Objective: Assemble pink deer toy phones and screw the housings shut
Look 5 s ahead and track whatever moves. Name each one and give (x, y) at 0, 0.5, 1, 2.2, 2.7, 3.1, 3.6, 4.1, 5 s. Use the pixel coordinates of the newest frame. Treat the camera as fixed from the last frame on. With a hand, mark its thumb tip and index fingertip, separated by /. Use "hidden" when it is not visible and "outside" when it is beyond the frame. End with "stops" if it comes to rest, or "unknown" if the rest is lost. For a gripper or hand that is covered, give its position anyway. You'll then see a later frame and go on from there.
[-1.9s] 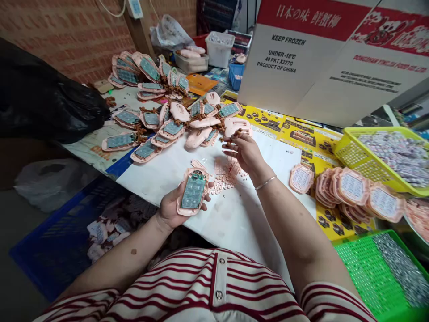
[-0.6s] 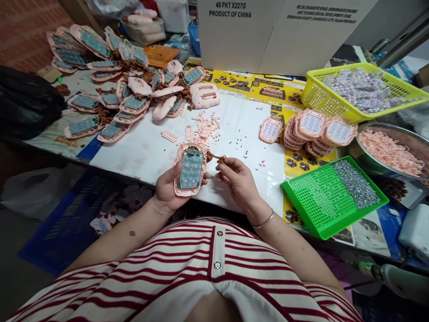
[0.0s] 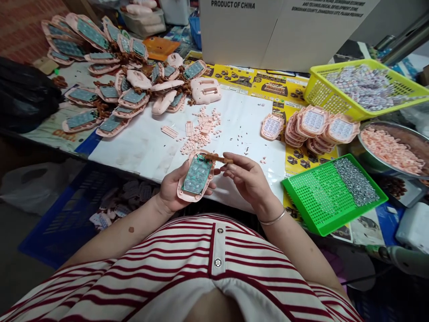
pink phone housing with circuit board: (196, 176) (198, 178) (204, 184) (211, 196) (210, 180) (206, 166) (193, 179) (210, 173) (222, 165)
brown antler piece: (216, 158) (225, 156) (222, 157) (230, 178) (226, 158) (218, 140) (213, 147) (229, 144) (229, 142)
pink keypad front cover: (342, 129) (342, 129) (342, 129) (342, 129) (344, 128) (252, 138) (229, 177) (236, 171) (232, 167)
left hand: (192, 160)/(211, 163) (195, 162)/(214, 165) (200, 171)/(219, 173) (212, 184)/(230, 181) (210, 171)/(222, 165) (202, 157)/(217, 149) (186, 167)/(210, 157) (217, 166)/(220, 153) (223, 156)/(230, 150)
right hand: (227, 165)/(226, 154) (228, 167)/(232, 158) (226, 168)/(227, 164) (230, 164)/(226, 165) (314, 135)/(308, 136) (259, 159)/(255, 159) (246, 173)/(231, 162) (235, 178)/(228, 158) (217, 183)/(226, 155)

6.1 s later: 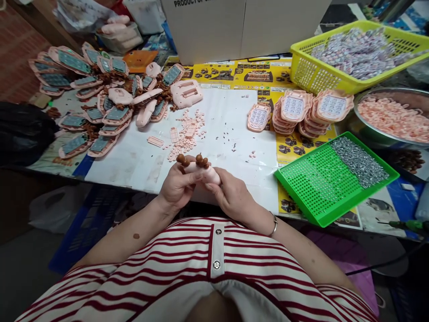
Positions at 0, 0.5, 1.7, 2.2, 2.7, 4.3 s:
pink phone housing with circuit board: (200, 174) (221, 166) (222, 160) (232, 164) (253, 194) (257, 195)
brown antler piece: (193, 161) (229, 155) (211, 140) (231, 133) (256, 167) (260, 170)
pink keypad front cover: (208, 176) (214, 169) (211, 167) hidden hidden hidden
electric screwdriver: (417, 227) (417, 227) (417, 227) (417, 227) hidden outside
left hand: (208, 170)/(200, 162) (217, 166)/(214, 152) (218, 166)/(215, 176) (228, 169)/(225, 176) (260, 186)/(262, 177) (267, 194)/(268, 185)
right hand: (205, 183)/(204, 167) (222, 174)/(223, 164) (232, 154)/(227, 176) (238, 176)/(233, 180) outside (383, 208)/(361, 184)

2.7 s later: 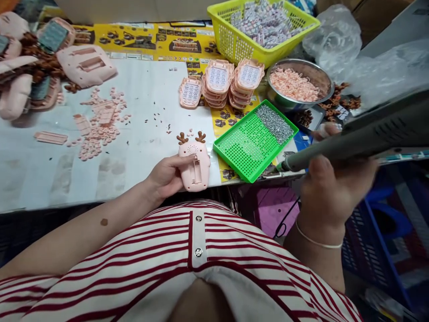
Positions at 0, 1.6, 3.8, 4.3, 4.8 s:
brown antler piece: (192, 138) (196, 140) (201, 146) (194, 145) (202, 147)
electric screwdriver: (365, 136) (316, 119) (296, 116) (275, 112) (288, 127)
left hand: (198, 156)/(202, 147) (205, 162)/(209, 153) (210, 165)/(210, 160) (209, 165)/(209, 163) (209, 168)/(212, 165)
right hand: (321, 158)/(325, 132) (259, 140)/(257, 127) (249, 135)/(249, 120) (189, 147)/(198, 143) (217, 152)/(221, 140)

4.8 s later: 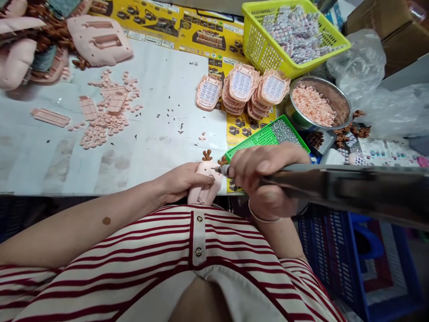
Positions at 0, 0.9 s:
pink phone housing with circuit board: (205, 182) (201, 160)
brown antler piece: (214, 157) (196, 131)
electric screwdriver: (335, 186) (342, 156)
left hand: (218, 181)/(221, 176) (207, 158)/(208, 145)
right hand: (249, 192)/(247, 167) (252, 156)/(259, 146)

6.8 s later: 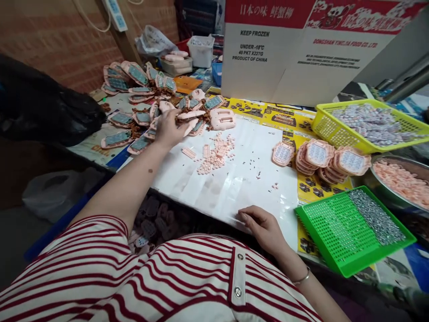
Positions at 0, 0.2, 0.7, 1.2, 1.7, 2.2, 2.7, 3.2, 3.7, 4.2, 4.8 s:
pink phone housing with circuit board and antlers: (223, 118) (226, 119) (228, 124) (225, 169) (238, 187) (215, 176) (220, 178) (220, 201) (225, 210) (223, 207) (226, 206)
pink keypad front cover: (283, 154) (283, 154) (283, 154) (283, 154) (283, 154) (282, 154) (250, 165) (249, 187) (255, 182) (252, 198) (265, 199)
left hand: (189, 125)/(183, 112) (227, 130)/(227, 114) (236, 134)/(230, 121) (222, 174)/(219, 173) (221, 203)/(211, 170) (202, 168)/(223, 160) (210, 169)/(230, 163) (208, 190)/(229, 189) (216, 195)/(229, 198) (212, 189)/(242, 192) (219, 193)/(237, 198)
right hand: (242, 213)/(238, 215) (244, 211)/(240, 216) (248, 214)/(243, 220) (250, 200)/(242, 199) (251, 197)/(245, 186) (276, 165)/(274, 164) (251, 183)/(248, 185) (238, 204)/(236, 185) (227, 198)/(224, 177) (269, 189)/(239, 181) (268, 207)/(250, 190)

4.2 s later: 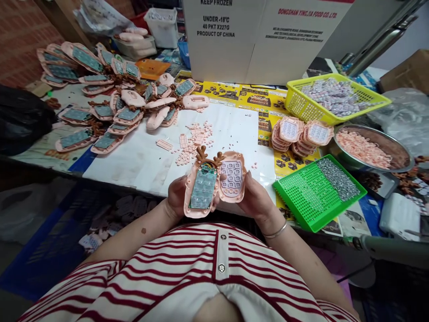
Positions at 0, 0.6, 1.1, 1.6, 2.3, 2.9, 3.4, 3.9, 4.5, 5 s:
pink phone housing with circuit board and antlers: (202, 190) (204, 188) (213, 183) (215, 183) (221, 186) (217, 188) (219, 188) (219, 181) (216, 174) (227, 175)
pink keypad front cover: (231, 177) (243, 176) (223, 180) (223, 184) (230, 187) (228, 189) (230, 191) (228, 182) (222, 172) (235, 174)
left hand: (188, 174)/(222, 174) (197, 176)/(218, 179) (221, 181)/(223, 171) (223, 187)/(221, 169) (226, 183)/(228, 170) (223, 186)/(216, 175) (227, 190)/(221, 177) (220, 180)/(221, 167) (205, 162)/(216, 157) (232, 169)/(228, 155)
right hand: (245, 166)/(219, 163) (245, 183)/(230, 170) (215, 192)/(216, 167) (216, 197)/(214, 169) (220, 201)/(215, 184) (219, 196)/(219, 188) (227, 197)/(221, 180) (222, 190)/(220, 176) (223, 194)/(220, 171) (225, 187)/(225, 178)

